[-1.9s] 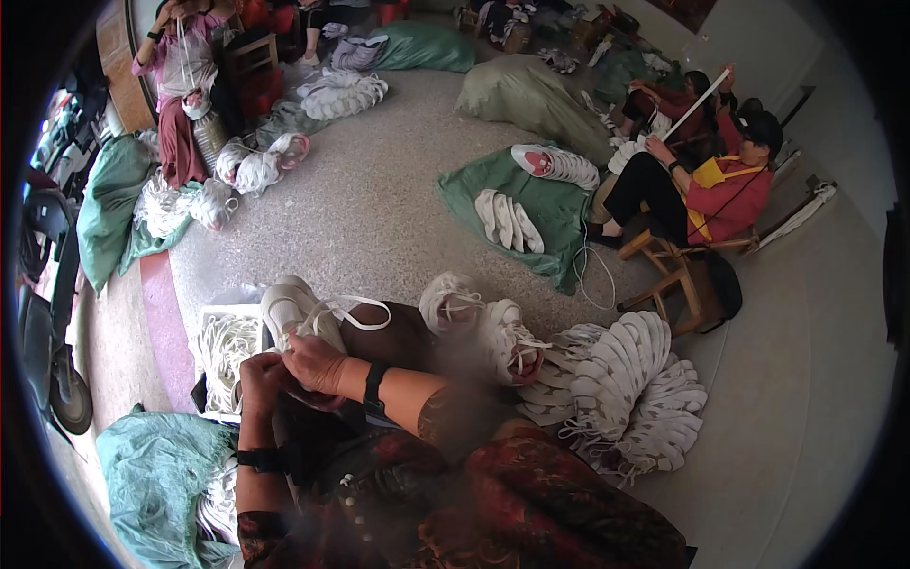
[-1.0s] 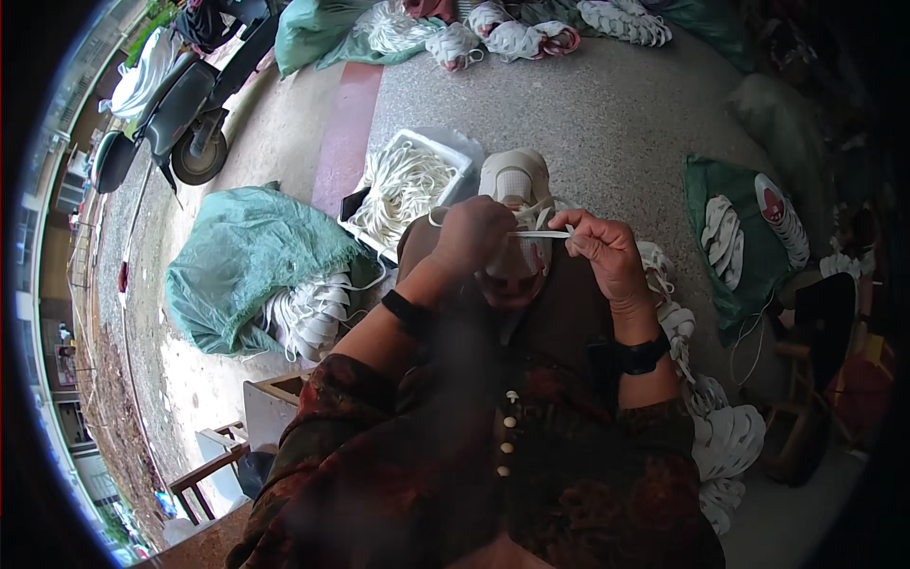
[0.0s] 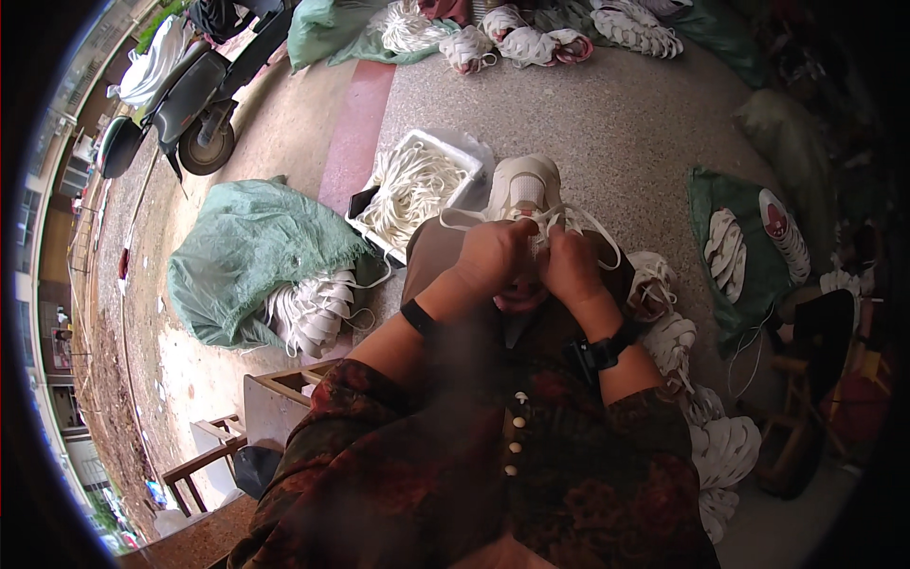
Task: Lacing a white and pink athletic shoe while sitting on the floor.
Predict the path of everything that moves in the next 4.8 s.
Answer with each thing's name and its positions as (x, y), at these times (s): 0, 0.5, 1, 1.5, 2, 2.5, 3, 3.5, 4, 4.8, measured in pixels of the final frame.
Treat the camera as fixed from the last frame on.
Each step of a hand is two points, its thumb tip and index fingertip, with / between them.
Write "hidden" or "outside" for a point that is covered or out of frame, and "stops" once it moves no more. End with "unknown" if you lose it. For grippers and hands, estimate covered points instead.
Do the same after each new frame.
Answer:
white shoelace: (549, 218) (536, 224) (536, 223) (533, 224) (533, 223) (533, 220) (534, 221) (534, 222) (543, 217) (514, 223)
left hand: (526, 248)/(519, 243) (501, 261)/(496, 260) (511, 250)/(514, 240) (512, 248)/(499, 253) (503, 250)/(501, 248) (510, 247)/(513, 243) (513, 244)/(514, 237) (511, 250)/(511, 245) (529, 241)/(530, 233) (458, 170)/(461, 178)
right hand: (543, 247)/(552, 238) (553, 242)/(554, 245) (546, 241)/(545, 245) (546, 234)/(547, 243) (546, 235)/(547, 241) (547, 235)/(548, 240) (547, 235)/(548, 241) (551, 234)/(550, 241) (556, 231)/(554, 236) (549, 244)/(547, 244)

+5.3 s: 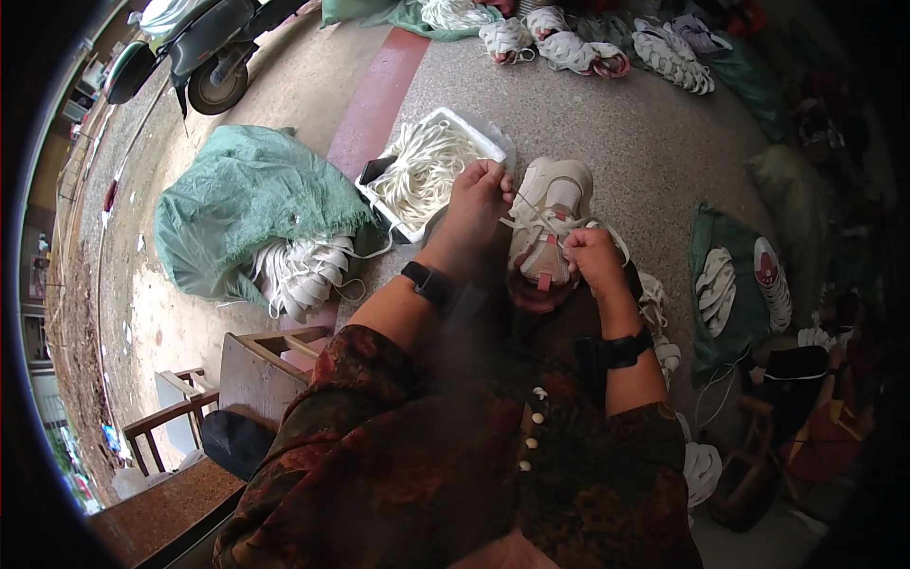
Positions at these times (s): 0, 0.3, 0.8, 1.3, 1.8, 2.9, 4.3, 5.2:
left hand: (502, 170)/(499, 176) (500, 177)/(498, 181) (522, 207)/(517, 197) (533, 251)/(545, 241) (536, 246)/(547, 238) (519, 219)/(518, 217) (535, 223)/(530, 226) (481, 215)/(480, 214)
right hand: (565, 251)/(566, 255) (559, 254)/(560, 255) (560, 253)/(563, 250) (557, 249)/(559, 247) (558, 249)/(561, 247) (560, 228)/(564, 223) (576, 231)/(575, 235) (639, 277)/(646, 271)

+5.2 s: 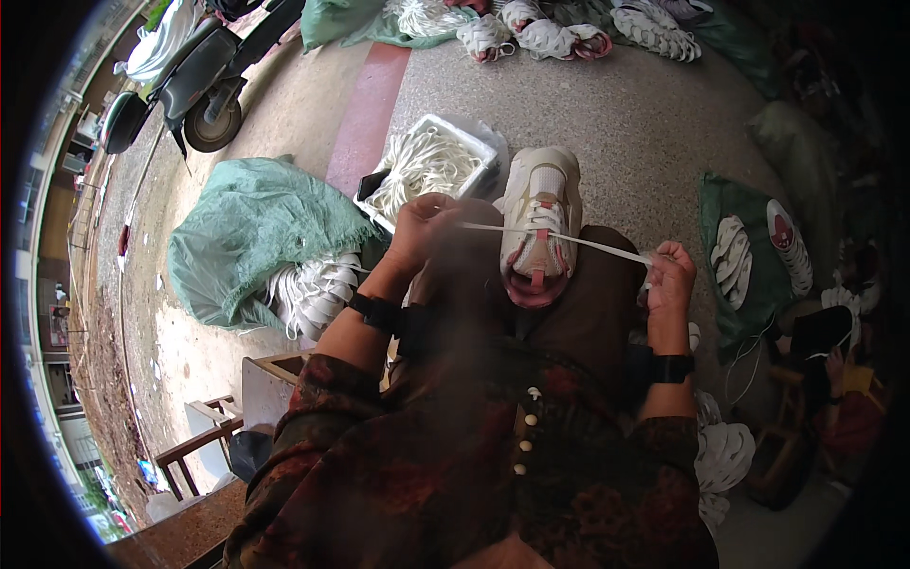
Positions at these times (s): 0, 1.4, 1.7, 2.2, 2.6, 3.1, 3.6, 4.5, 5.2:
white shoelace: (545, 230) (545, 218) (546, 228) (547, 214) (546, 212) (542, 206) (547, 219) (536, 216) (555, 214)
left hand: (468, 216)/(468, 215) (518, 237)/(516, 234) (520, 252)/(515, 245) (522, 228)/(512, 219) (529, 228)/(518, 226) (525, 212)/(524, 209) (497, 235)/(498, 230) (304, 280)/(302, 282) (509, 240)/(506, 241)
right hand: (640, 257)/(647, 250) (578, 223)/(576, 221) (580, 249)/(577, 242) (569, 229)/(573, 215) (561, 219)/(565, 213) (554, 223)/(557, 218) (586, 241)/(585, 244) (714, 332)/(714, 331) (572, 234)/(585, 239)

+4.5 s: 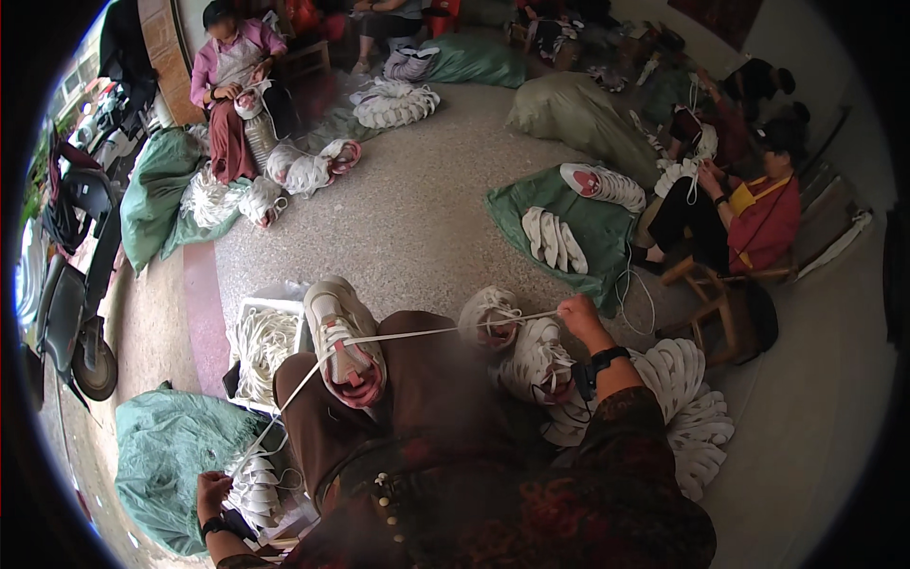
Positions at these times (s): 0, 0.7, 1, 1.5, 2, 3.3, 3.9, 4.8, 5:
left hand: (228, 481)/(229, 483) (328, 371)/(328, 373) (322, 357)/(324, 361) (320, 350)/(324, 356) (328, 350)/(328, 353) (333, 359)/(333, 356) (372, 360)/(362, 359) (354, 361)/(349, 360) (248, 411)/(247, 418)
right hand: (558, 311)/(559, 310) (373, 336)/(384, 333) (372, 331)/(382, 332) (367, 333)/(374, 331) (373, 336)/(377, 335) (347, 350)/(350, 350) (364, 316)/(374, 322) (378, 314)/(382, 320) (472, 293)/(478, 296)

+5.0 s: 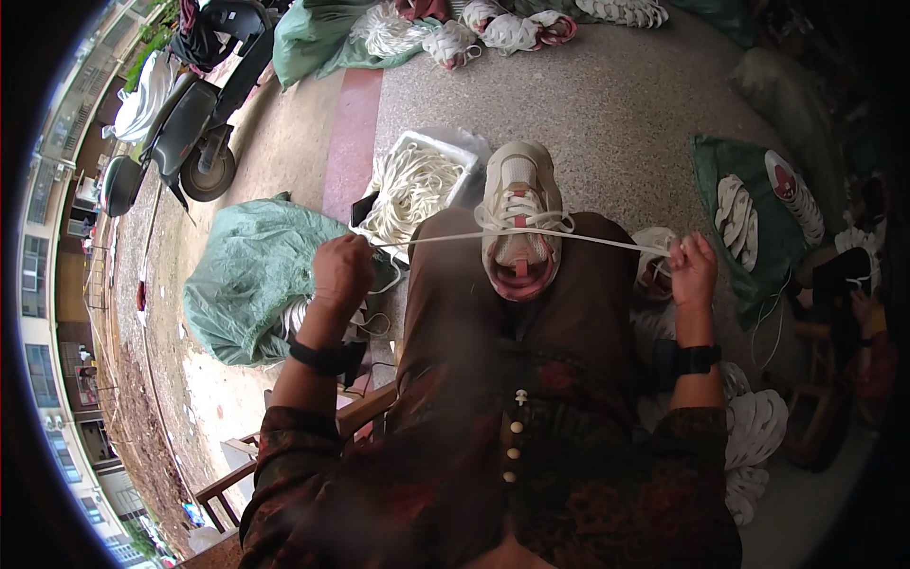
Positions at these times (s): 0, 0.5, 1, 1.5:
left hand: (374, 253)/(369, 260) (355, 269)/(355, 276) (402, 268)/(404, 274) (500, 238)/(500, 248)
right hand: (676, 236)/(680, 242) (671, 255)/(677, 255) (683, 237)/(688, 241) (559, 223)/(567, 228)

